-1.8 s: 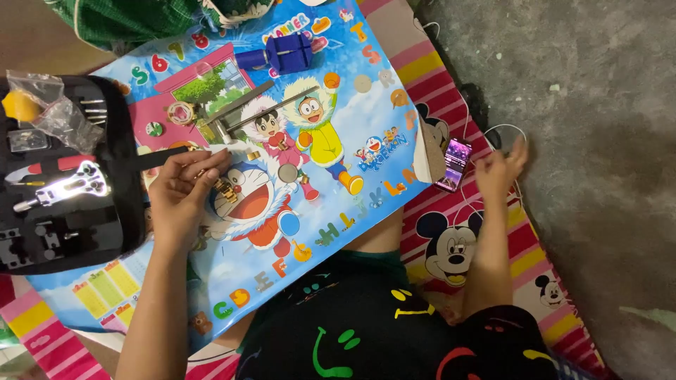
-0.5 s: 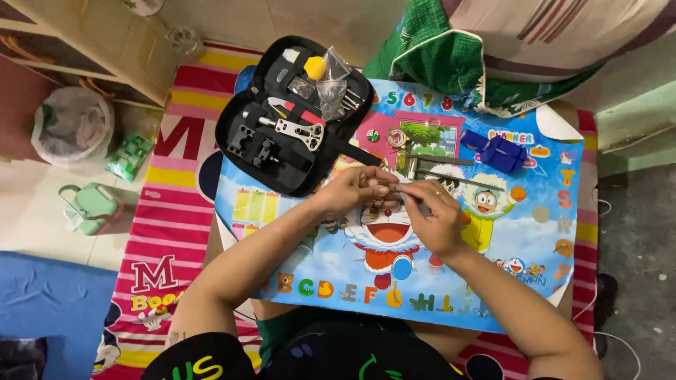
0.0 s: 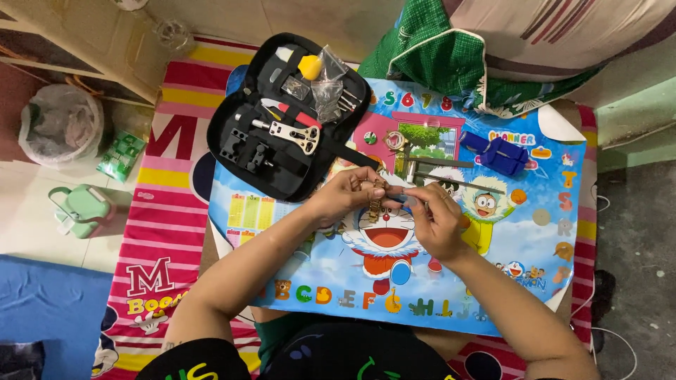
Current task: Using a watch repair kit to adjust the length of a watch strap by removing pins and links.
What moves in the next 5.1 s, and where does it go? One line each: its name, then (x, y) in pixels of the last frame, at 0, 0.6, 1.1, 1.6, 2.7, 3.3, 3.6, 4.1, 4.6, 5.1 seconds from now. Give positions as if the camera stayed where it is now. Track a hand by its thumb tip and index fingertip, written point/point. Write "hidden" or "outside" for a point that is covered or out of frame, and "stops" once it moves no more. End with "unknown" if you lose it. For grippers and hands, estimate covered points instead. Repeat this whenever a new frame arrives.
thin metal pin punch: (414, 198) (407, 196) (405, 197) (427, 201) (409, 208) (404, 215) (397, 212) (399, 208) (405, 212) (409, 207)
left hand: (391, 191)/(391, 184) (386, 180)/(391, 192) (376, 185)/(380, 194) (385, 199)/(387, 192) (385, 204)/(385, 202) (382, 204)/(382, 204) (383, 205)/(382, 205) (384, 200)/(384, 198) (389, 201)/(387, 200) (389, 192)/(389, 188)
right hand: (414, 197)/(406, 193) (406, 196)/(397, 192) (405, 196)/(398, 193) (417, 196)/(412, 193) (400, 198)/(396, 200) (389, 206)/(391, 207) (389, 206)/(391, 213) (387, 200)/(386, 202) (392, 204)/(390, 202) (405, 204)/(396, 202)

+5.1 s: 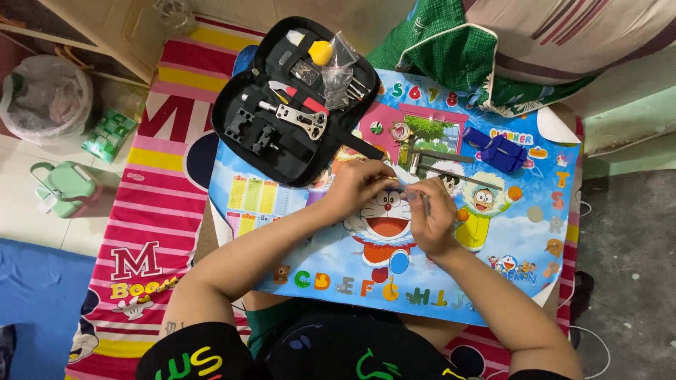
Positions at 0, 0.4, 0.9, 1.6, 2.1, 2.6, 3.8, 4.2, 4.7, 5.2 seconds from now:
gold metal watch strap: (375, 180) (374, 174) (372, 165) (379, 172) (375, 171) (373, 170) (375, 192) stops
thin metal pin punch: (417, 195) (412, 193) (407, 197) (422, 189) (414, 182) (427, 178) (407, 201) (405, 201) hidden hidden
left hand: (397, 181)/(396, 177) (399, 176)/(397, 175) (394, 167)/(387, 165) (392, 175)/(391, 167) (395, 171)/(391, 163) (390, 170)/(386, 161) (388, 200)/(388, 195) (388, 200)/(387, 194) (389, 199)/(384, 195) (387, 199)/(380, 198)
right hand: (414, 192)/(404, 190) (405, 185)/(398, 184) (401, 187)/(398, 187) (417, 181)/(410, 174) (404, 190)/(403, 197) (433, 178)/(422, 190) (400, 193)/(395, 193) (397, 194)/(393, 194) (382, 201)/(384, 200) (382, 200)/(383, 201)

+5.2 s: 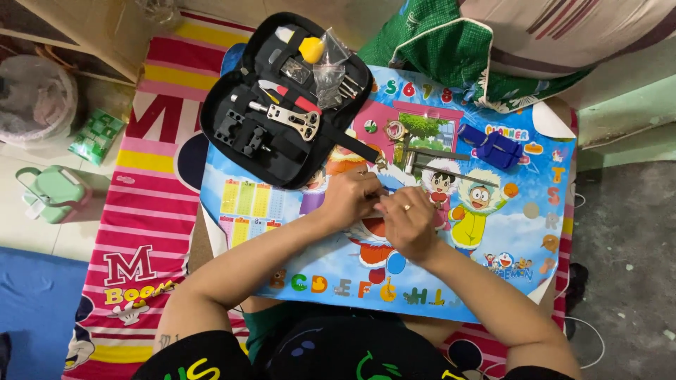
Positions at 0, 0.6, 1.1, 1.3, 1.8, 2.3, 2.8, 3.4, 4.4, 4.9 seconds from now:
gold metal watch strap: (373, 192) (374, 190) (365, 177) (369, 182) (374, 181) (377, 171) (379, 179) (384, 179) (377, 194) hidden
thin metal pin punch: hidden (409, 204) (401, 203) (404, 207) (415, 192) (417, 190) (416, 199) (424, 195) (412, 202) hidden
left hand: (383, 199)/(376, 199) (389, 196)/(385, 193) (400, 186)/(390, 180) (401, 192)/(393, 185) (391, 183)/(394, 174) (390, 179)/(390, 153) (371, 187)/(393, 146) (389, 186)/(402, 165) (389, 196)/(394, 188) (387, 195)/(393, 189)
right hand: (378, 202)/(379, 202) (402, 200)/(398, 197) (385, 193)/(388, 196) (389, 193)/(391, 201) (408, 182)/(409, 188) (409, 182)/(413, 182) (402, 186)/(400, 184) (415, 186)/(410, 179) (400, 190)/(395, 192) (389, 196)/(387, 198)

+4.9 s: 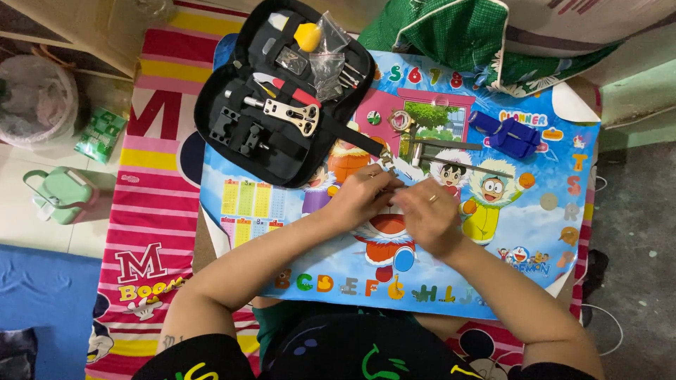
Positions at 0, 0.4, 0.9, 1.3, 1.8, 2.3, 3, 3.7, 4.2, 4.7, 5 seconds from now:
thin metal pin punch: hidden hidden hidden hidden (393, 195) (400, 199) (401, 199) (401, 198) (403, 200) (404, 198) (400, 182)
small metal hammer: (457, 165) (457, 165) (457, 165) (457, 165) (457, 165) (472, 164) (485, 201) (482, 199) (483, 200) (480, 202) (472, 180)
left hand: (392, 192)/(399, 185) (393, 196)/(400, 190) (396, 193)/(401, 187) (390, 190)/(390, 195) (399, 198)/(400, 198) (405, 200)/(406, 199) (407, 201)/(405, 201) (403, 202)/(403, 201) (406, 203)/(406, 201) (407, 201)/(407, 200) (406, 192)/(402, 187)
right hand: (394, 196)/(391, 197) (402, 189)/(397, 193) (406, 183)/(410, 196) (398, 203)/(396, 189) (462, 169)/(456, 159) (477, 163)/(471, 161) (471, 196)/(465, 197) (470, 193)/(462, 194) (471, 196)/(464, 197) (465, 199)/(458, 197) (473, 182)/(467, 179)

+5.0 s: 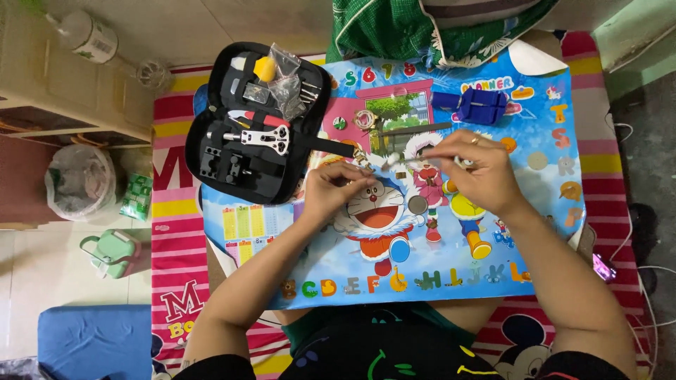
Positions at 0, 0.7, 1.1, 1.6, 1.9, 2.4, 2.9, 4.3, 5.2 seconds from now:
gold metal watch strap: (343, 180) (337, 174) (345, 180) (346, 179) (349, 180) (342, 175) (358, 180) (340, 176) (343, 175)
thin metal pin punch: (365, 176) (355, 166) (360, 167) (356, 167) (357, 168) hidden hidden hidden hidden
small metal hammer: (429, 158) (427, 145) (435, 146) stops
left hand: (373, 184)/(369, 180) (369, 169)/(361, 172) (374, 170)/(368, 175) (370, 172)/(365, 175) (375, 174)/(368, 176) (369, 166)/(358, 169) (383, 176)/(371, 178) (362, 163)/(355, 169) (365, 165)/(358, 169)
right hand: (432, 160)/(423, 158) (439, 145)/(432, 146) (392, 180)/(384, 179) (385, 179)/(379, 176) (385, 183)/(381, 180) (407, 166)/(405, 170) (407, 159)/(402, 160) (370, 183)/(379, 166) (368, 173)/(370, 152)

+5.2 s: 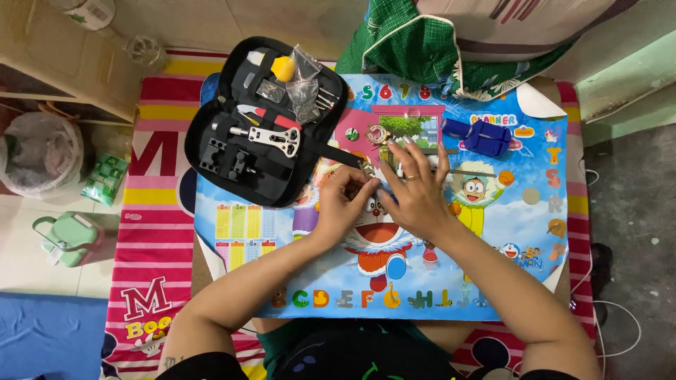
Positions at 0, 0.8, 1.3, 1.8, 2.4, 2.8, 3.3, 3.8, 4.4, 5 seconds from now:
gold metal watch strap: (354, 188) (375, 203) (372, 205) (370, 205) (367, 204) (358, 192) (354, 188) (348, 181) stops
left hand: (378, 181)/(368, 184) (388, 203)/(388, 198) (386, 206)/(384, 203) (387, 204)/(386, 202) (393, 199)/(391, 197) (381, 187)/(380, 186) (378, 180)/(376, 178) (367, 173)/(365, 175) stops
right hand: (379, 189)/(381, 168) (399, 188)/(399, 190) (394, 198)/(392, 198) (394, 194)/(394, 199) (386, 200)/(389, 195) (393, 190)/(391, 190) (390, 192)/(389, 194) (383, 196)/(385, 195) (383, 187)/(387, 179) (383, 184)/(386, 163)

